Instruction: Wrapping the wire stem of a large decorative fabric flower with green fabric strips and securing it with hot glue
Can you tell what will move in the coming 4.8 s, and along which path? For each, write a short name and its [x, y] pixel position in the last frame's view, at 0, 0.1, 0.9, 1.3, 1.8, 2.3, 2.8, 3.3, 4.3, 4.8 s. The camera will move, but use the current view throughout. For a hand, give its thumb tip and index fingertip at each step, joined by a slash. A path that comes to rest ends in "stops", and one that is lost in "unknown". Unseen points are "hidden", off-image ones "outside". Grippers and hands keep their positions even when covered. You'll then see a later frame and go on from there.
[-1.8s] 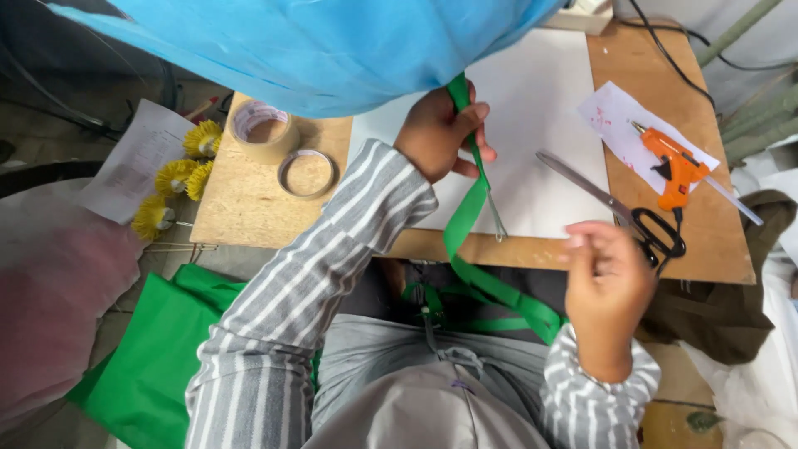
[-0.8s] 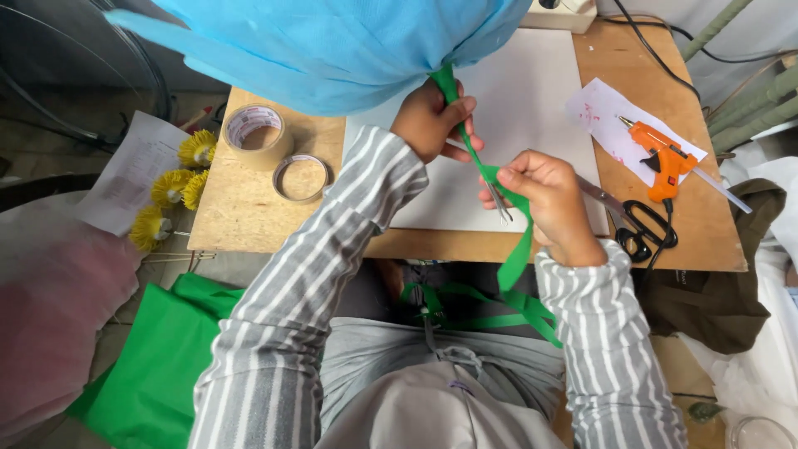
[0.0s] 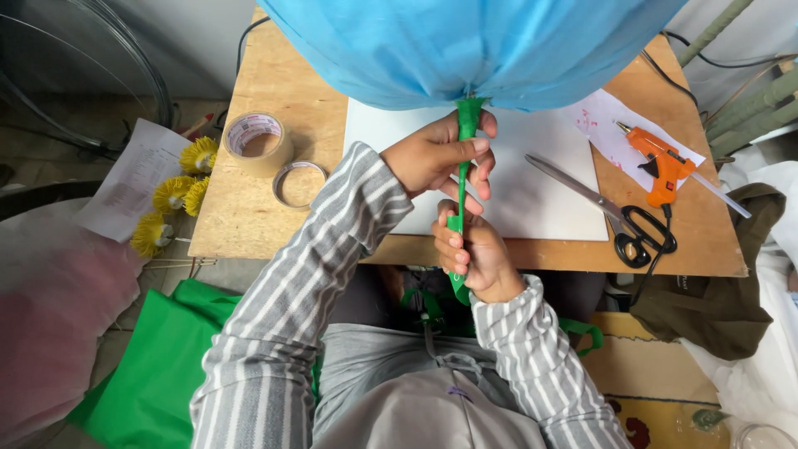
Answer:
large blue fabric flower with wire stem: [464, 52] [463, 51] [406, 73] [285, 63] [290, 77] [305, 88] [294, 93] [236, 89] [322, 77] [281, 88]
long green fabric strip: [460, 284] [458, 283] [465, 282] [503, 270] [484, 189] [491, 239] [520, 212] [569, 255] [486, 243] [460, 264]
left hand: [488, 143]/[494, 134] [488, 139]/[497, 131] [484, 217]/[509, 200] [473, 164]/[473, 131] [497, 145]/[498, 150] [484, 132]/[493, 134] [488, 138]/[489, 143] [428, 131]/[427, 131] [455, 153]/[438, 110] [390, 113]/[419, 121]
right hand: [449, 216]/[440, 220] [448, 218]/[438, 222] [445, 246]/[422, 249] [566, 294]/[545, 274] [469, 203]/[525, 164] [490, 207]/[519, 144] [497, 209]/[540, 155] [758, 263]/[771, 255] [489, 195]/[480, 198] [453, 218]/[446, 223]

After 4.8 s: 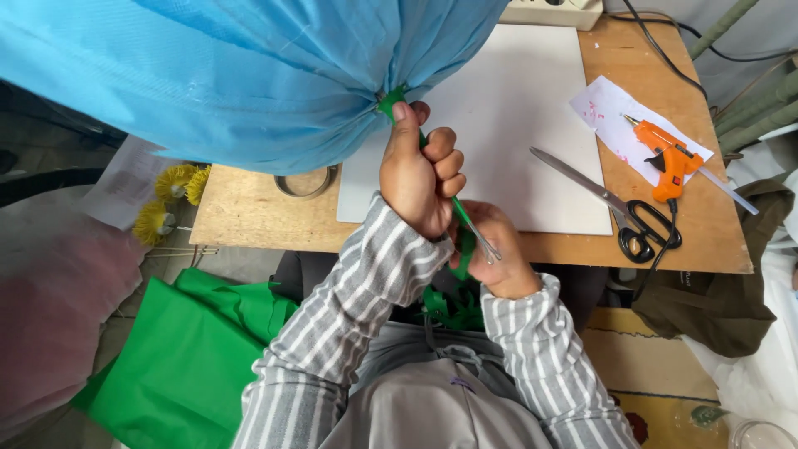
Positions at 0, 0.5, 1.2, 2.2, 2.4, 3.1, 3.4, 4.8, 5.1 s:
large blue fabric flower with wire stem: [287, 77] [286, 76] [273, 103] [385, 78] [386, 73] [405, 79] [379, 80] [306, 85] [277, 97]
long green fabric strip: [464, 259] [460, 268] [513, 272] [495, 242] [504, 245] [483, 264] [484, 279] [512, 330] [593, 307]
left hand: [396, 104]/[426, 114] [410, 120]/[438, 127] [421, 123]/[438, 166] [456, 125]/[473, 180] [453, 120]/[470, 151] [461, 132]/[472, 160] [454, 122]/[468, 145] [443, 132]/[463, 155] [432, 124]/[454, 145]
right hand: [458, 213]/[451, 218] [457, 234]/[482, 279] [561, 219]/[548, 232] [482, 234]/[485, 235] [481, 234]/[470, 241] [464, 247]/[473, 240] [475, 237]/[478, 249] [469, 341]/[455, 328] [495, 258]/[563, 227]

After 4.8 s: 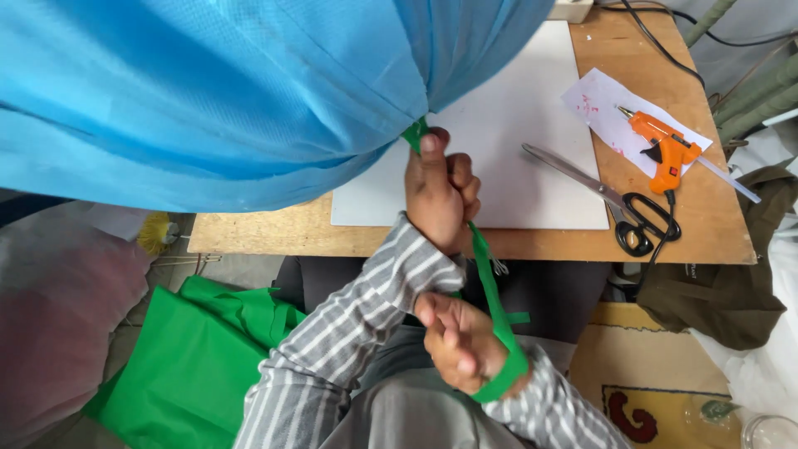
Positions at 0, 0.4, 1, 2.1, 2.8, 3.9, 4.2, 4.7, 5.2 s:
large blue fabric flower with wire stem: [287, 94] [258, 107] [280, 92] [217, 144] [306, 88] [398, 52] [284, 62] [338, 79] [316, 89]
long green fabric strip: [503, 331] [580, 306] [598, 307] [542, 355] [525, 300] [565, 326] [603, 314] [484, 302] [482, 306]
left hand: [425, 135]/[447, 157] [413, 127]/[437, 147] [419, 124]/[440, 133] [391, 134]/[427, 172] [430, 118]/[460, 170] [450, 229]/[447, 201] [416, 212]/[417, 198] [463, 228]/[464, 217] [480, 215]/[469, 196]
right hand: [458, 342]/[446, 330] [483, 258]/[547, 225] [536, 241]/[538, 259] [541, 247]/[544, 239] [452, 253]/[452, 257] [548, 245]/[512, 213] [606, 387]/[556, 362] [442, 307]/[484, 281] [485, 246]/[489, 250]

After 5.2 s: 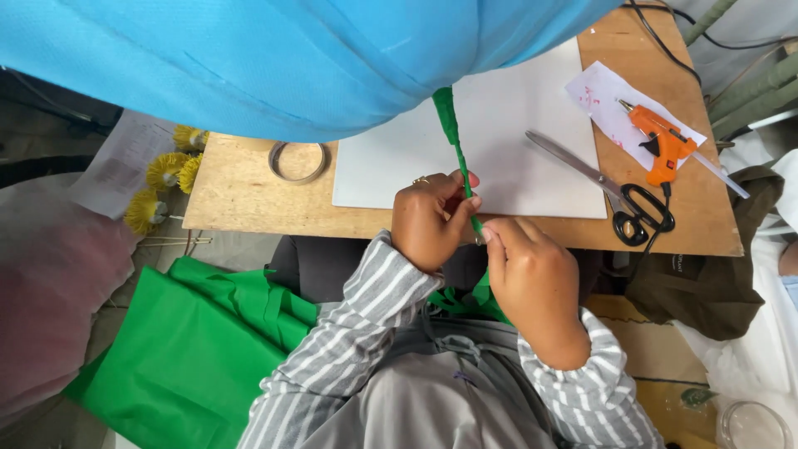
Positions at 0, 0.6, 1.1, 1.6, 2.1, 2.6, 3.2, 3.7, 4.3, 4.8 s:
large blue fabric flower with wire stem: [318, 62] [280, 70] [281, 84] [272, 87] [300, 46] [296, 55] [276, 47] [253, 66] [267, 76] [338, 59]
long green fabric strip: [480, 289] [513, 261] [454, 270] [447, 286] [491, 271] [485, 277] [488, 320] [466, 267] [488, 288] [504, 268]
left hand: [480, 199]/[470, 179] [467, 185]/[458, 171] [474, 183]/[465, 172] [475, 173]/[468, 157] [470, 179]/[463, 161] [477, 195]/[473, 177] [480, 182]/[482, 168] [473, 166]/[465, 151] [485, 172]/[477, 158] [492, 189]/[490, 171]
right hand: [485, 229]/[488, 234] [511, 265]/[497, 253] [471, 271]/[483, 233] [451, 230]/[461, 182] [494, 217]/[495, 224] [474, 224]/[479, 244] [435, 350]/[438, 378] [463, 241]/[498, 219] [491, 220]/[497, 209] [506, 208]/[503, 223]

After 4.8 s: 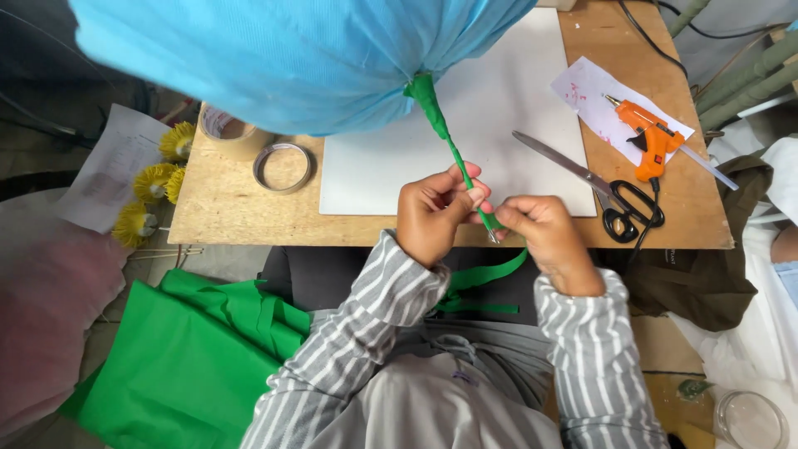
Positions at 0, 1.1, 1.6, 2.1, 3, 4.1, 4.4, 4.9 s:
large blue fabric flower with wire stem: [318, 65] [250, 76] [267, 68] [293, 59] [273, 62] [315, 45] [344, 44] [356, 51]
long green fabric strip: [496, 271] [470, 268] [481, 266] [503, 275] [539, 318] [529, 315] [525, 327] [528, 337]
left hand: [480, 192]/[478, 173] [464, 168]/[463, 158] [479, 167]/[475, 152] [487, 172]/[486, 157] [486, 172]/[485, 156] [495, 180]/[496, 156] [461, 142]/[505, 145] [481, 184]/[469, 173]
right hand: [495, 210]/[493, 225] [601, 246]/[597, 230] [490, 236]/[489, 211] [507, 207]/[507, 217] [490, 322]/[484, 342] [500, 216]/[490, 221] [500, 230]/[486, 238] [507, 251]/[502, 240]

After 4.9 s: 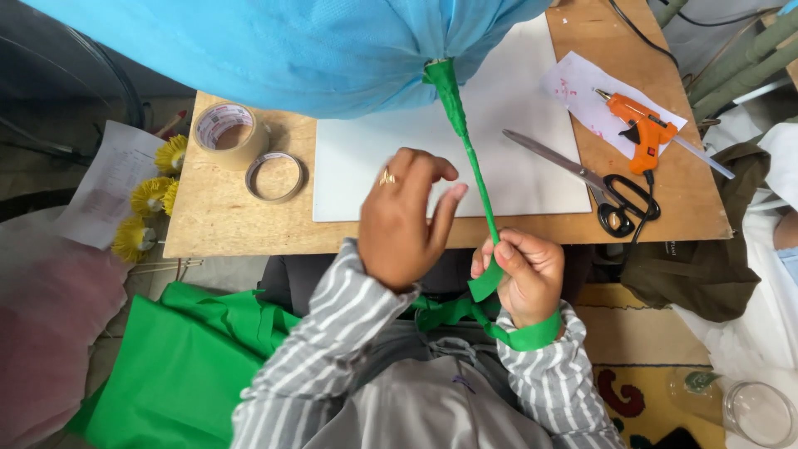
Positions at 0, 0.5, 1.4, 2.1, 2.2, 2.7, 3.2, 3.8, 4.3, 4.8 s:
large blue fabric flower with wire stem: [337, 56] [282, 75] [132, 144] [143, 159] [148, 160] [169, 166] [161, 166] [189, 162] [184, 155] [182, 143]
long green fabric strip: [524, 337] [561, 342] [520, 222] [499, 232] [498, 231] [495, 234] [505, 259] [537, 256] [505, 264] [499, 249]
left hand: [466, 186]/[453, 175] [522, 234]/[522, 228] [466, 127]/[469, 115] [473, 166]/[475, 176] [477, 173]/[478, 182] [464, 179]/[472, 190] [458, 166]/[464, 185] [470, 202]/[463, 210] [490, 203]/[490, 211] [483, 206]/[495, 196]
right hand: [500, 250]/[494, 240] [529, 251]/[522, 242] [479, 287]/[513, 260] [493, 208]/[535, 160] [480, 203]/[504, 157] [478, 229]/[524, 186] [509, 187]/[510, 191] [523, 203]/[530, 200] [500, 208]/[495, 211] [533, 202]/[506, 177]

